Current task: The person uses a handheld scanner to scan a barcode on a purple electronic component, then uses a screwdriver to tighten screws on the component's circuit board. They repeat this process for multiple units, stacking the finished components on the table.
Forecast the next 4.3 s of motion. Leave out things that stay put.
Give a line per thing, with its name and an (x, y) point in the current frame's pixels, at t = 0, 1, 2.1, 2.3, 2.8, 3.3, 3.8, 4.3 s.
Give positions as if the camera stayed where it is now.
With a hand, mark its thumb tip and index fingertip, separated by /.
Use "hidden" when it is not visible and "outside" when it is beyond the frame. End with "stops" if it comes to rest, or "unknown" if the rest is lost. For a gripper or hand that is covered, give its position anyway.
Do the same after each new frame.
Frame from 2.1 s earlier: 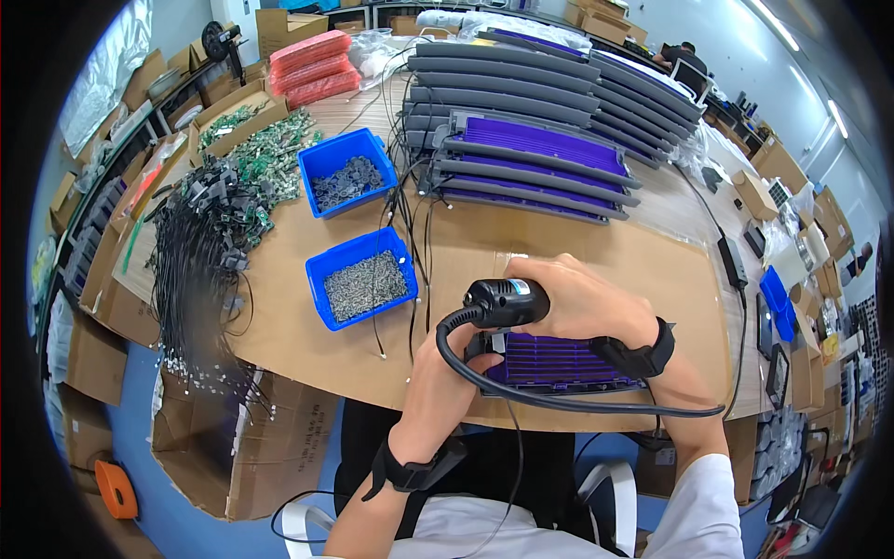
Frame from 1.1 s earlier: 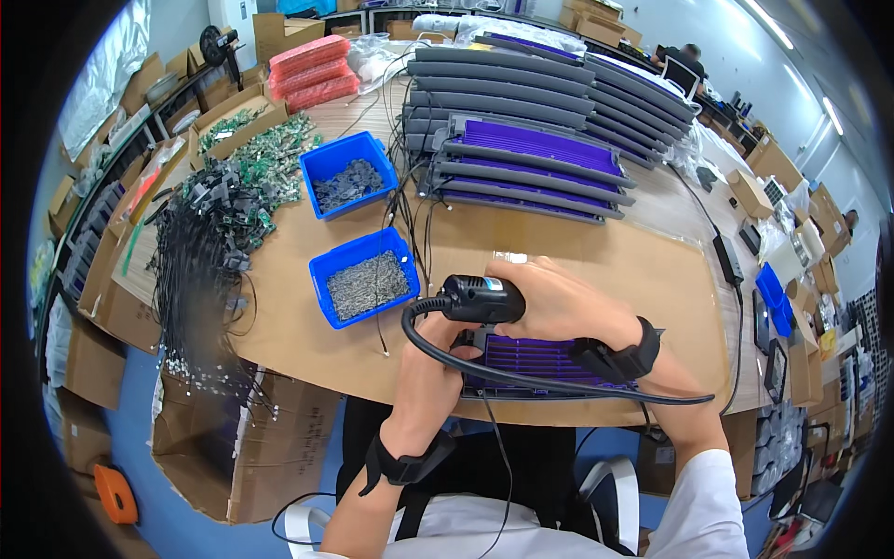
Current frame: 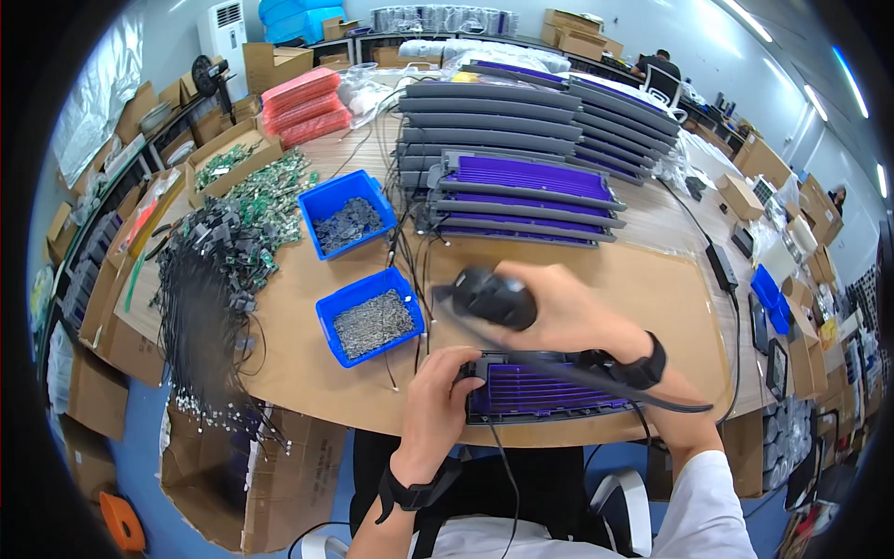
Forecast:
black electric screwdriver: (494, 300) (470, 266) (500, 255) (501, 253) (564, 245) (569, 256) (569, 256) (601, 246)
right hand: (499, 337)/(493, 287) (412, 289)/(432, 239) (458, 263)/(483, 213) (458, 262)/(482, 212) (540, 246)/(555, 197) (531, 271)/(548, 217) (528, 272)/(546, 219) (555, 269)/(574, 211)

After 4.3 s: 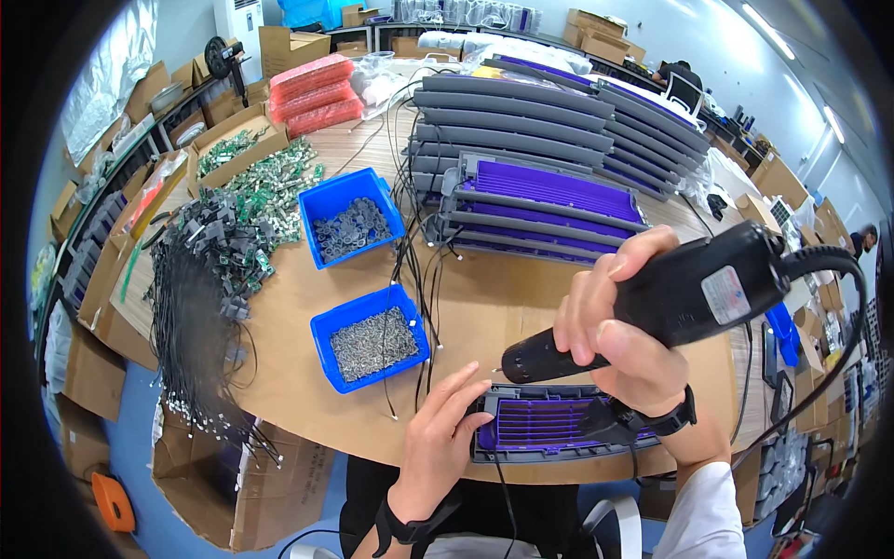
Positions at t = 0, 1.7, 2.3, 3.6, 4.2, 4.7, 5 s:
black electric screwdriver: (650, 305) (605, 328) (507, 285) (545, 275) (541, 270) (546, 269) (550, 275)
left hand: (486, 414)/(486, 382) (487, 413)/(482, 384) (491, 411)/(489, 383) (492, 412)/(478, 374) (487, 408)/(426, 340) (482, 408)/(431, 339) (484, 408)/(436, 343)
right hand: (594, 328)/(621, 255) (524, 382)/(535, 324) (421, 299)/(455, 237) (503, 257)/(531, 202) (498, 247)/(524, 199) (504, 249)/(527, 198) (506, 258)/(529, 206)

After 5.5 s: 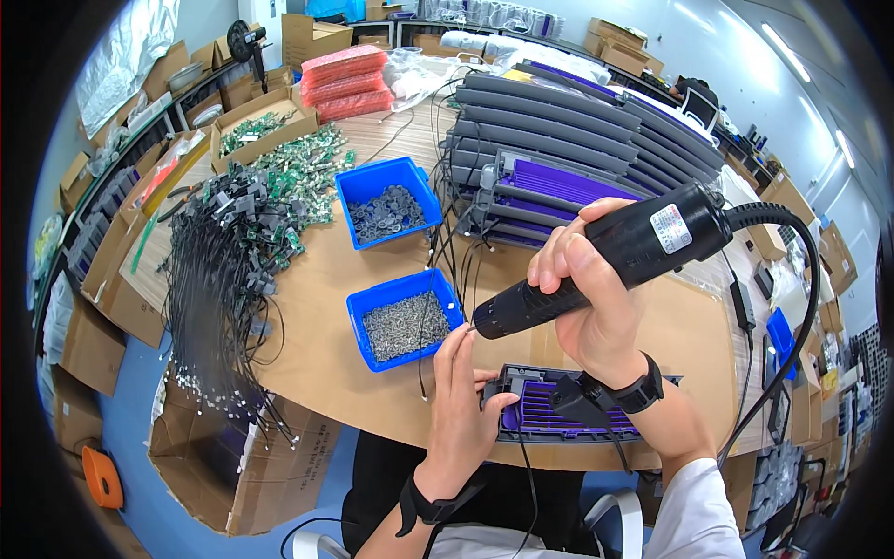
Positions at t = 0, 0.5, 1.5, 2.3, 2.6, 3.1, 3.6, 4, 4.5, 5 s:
black electric screwdriver: (603, 261) (609, 263) (626, 311) (623, 297) (612, 295) (748, 282) (796, 402) (790, 428) (768, 415) (745, 373)
purple grille in gray housing: (581, 405) (580, 405) (578, 408) (583, 406) (584, 410) (587, 390) (578, 376) (580, 378) (557, 392) (566, 403)
left hand: (508, 394)/(474, 329) (510, 397)/(486, 338) (511, 396)/(504, 366) (509, 397)/(504, 367) (507, 400)/(500, 371) (485, 375)/(488, 351) (478, 365)/(474, 340) (481, 368)/(474, 347) (461, 371)/(464, 345) (465, 386)/(470, 359)
right hand: (565, 243)/(587, 200) (567, 249)/(587, 204) (536, 334)/(564, 277) (520, 366)/(527, 308) (505, 359)/(512, 310) (575, 299)/(592, 189) (754, 351)/(758, 320) (753, 397)/(759, 378) (749, 389)/(757, 380) (730, 345)/(744, 336)

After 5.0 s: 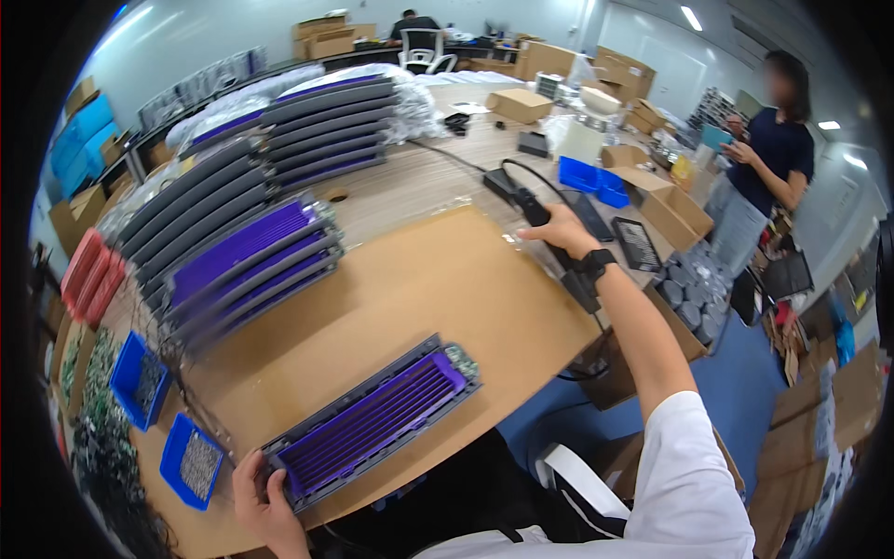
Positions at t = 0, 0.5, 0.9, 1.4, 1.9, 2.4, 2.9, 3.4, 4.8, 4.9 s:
purple grille in gray housing: (369, 425) (374, 425) (366, 428) (361, 429) (358, 419) (358, 423) (350, 430) stops
blue bin of silver screws: (193, 463) (193, 463) (193, 463) (193, 463) (198, 456) (166, 479) stops
left hand: (276, 473)/(257, 453) (287, 467)/(267, 448) (286, 466)/(266, 447) (230, 489)/(213, 476) (222, 500)/(169, 441) (198, 514)/(150, 471) (320, 493)/(269, 433) (330, 499)/(291, 451) (328, 503)/(310, 492) (327, 503)/(309, 492)
right hand: (517, 238)/(533, 215) (522, 264)/(524, 218) (467, 328)/(454, 281) (425, 439)/(379, 371) (424, 437)/(381, 364) (420, 440)/(381, 365) (378, 474)/(337, 442) (348, 483)/(327, 474) (341, 489)/(324, 482) (342, 489)/(329, 483)

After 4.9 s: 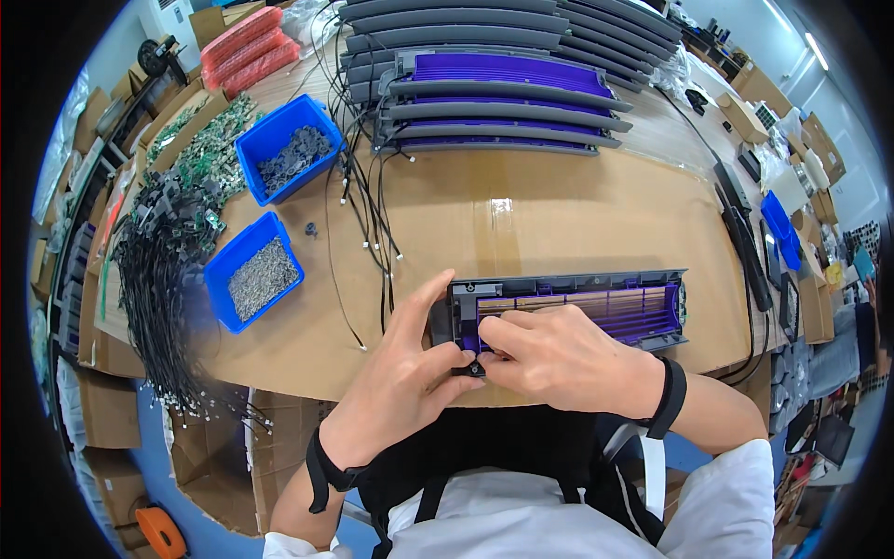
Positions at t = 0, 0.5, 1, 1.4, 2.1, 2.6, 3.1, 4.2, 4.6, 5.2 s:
left hand: (471, 382)/(461, 361) (476, 380)/(463, 356) (472, 387)/(463, 368) (471, 382)/(467, 359) (474, 383)/(482, 359) (462, 379)/(475, 357) (444, 375)/(458, 360) (494, 379)/(537, 358) (476, 365)/(510, 351) (542, 378)/(586, 360)
right hand: (509, 374)/(500, 361) (519, 357)/(496, 357) (515, 383)/(508, 371) (513, 380)/(520, 368) (563, 362)/(519, 359) (581, 361)/(559, 353) (563, 366)/(550, 356) (616, 361)/(597, 350) (612, 374)/(597, 368) (642, 378)/(624, 368)

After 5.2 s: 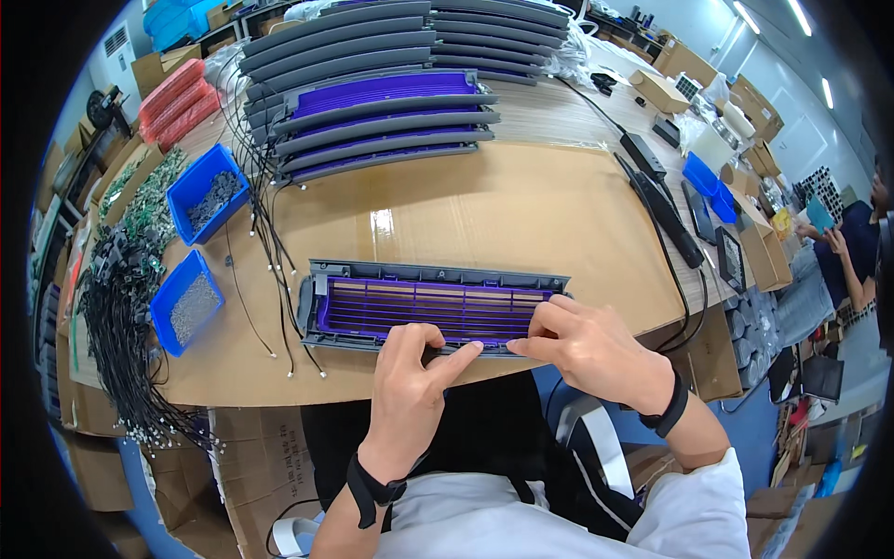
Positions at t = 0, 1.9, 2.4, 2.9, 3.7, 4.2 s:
purple grille in gray housing: (436, 309) (438, 306) (437, 292) (435, 294) (422, 282) (416, 282)
left hand: (440, 368)/(475, 343) (449, 355)/(449, 341) (431, 341)/(439, 312) (431, 342)/(425, 297) (418, 330)/(427, 323) (466, 356)/(465, 333)

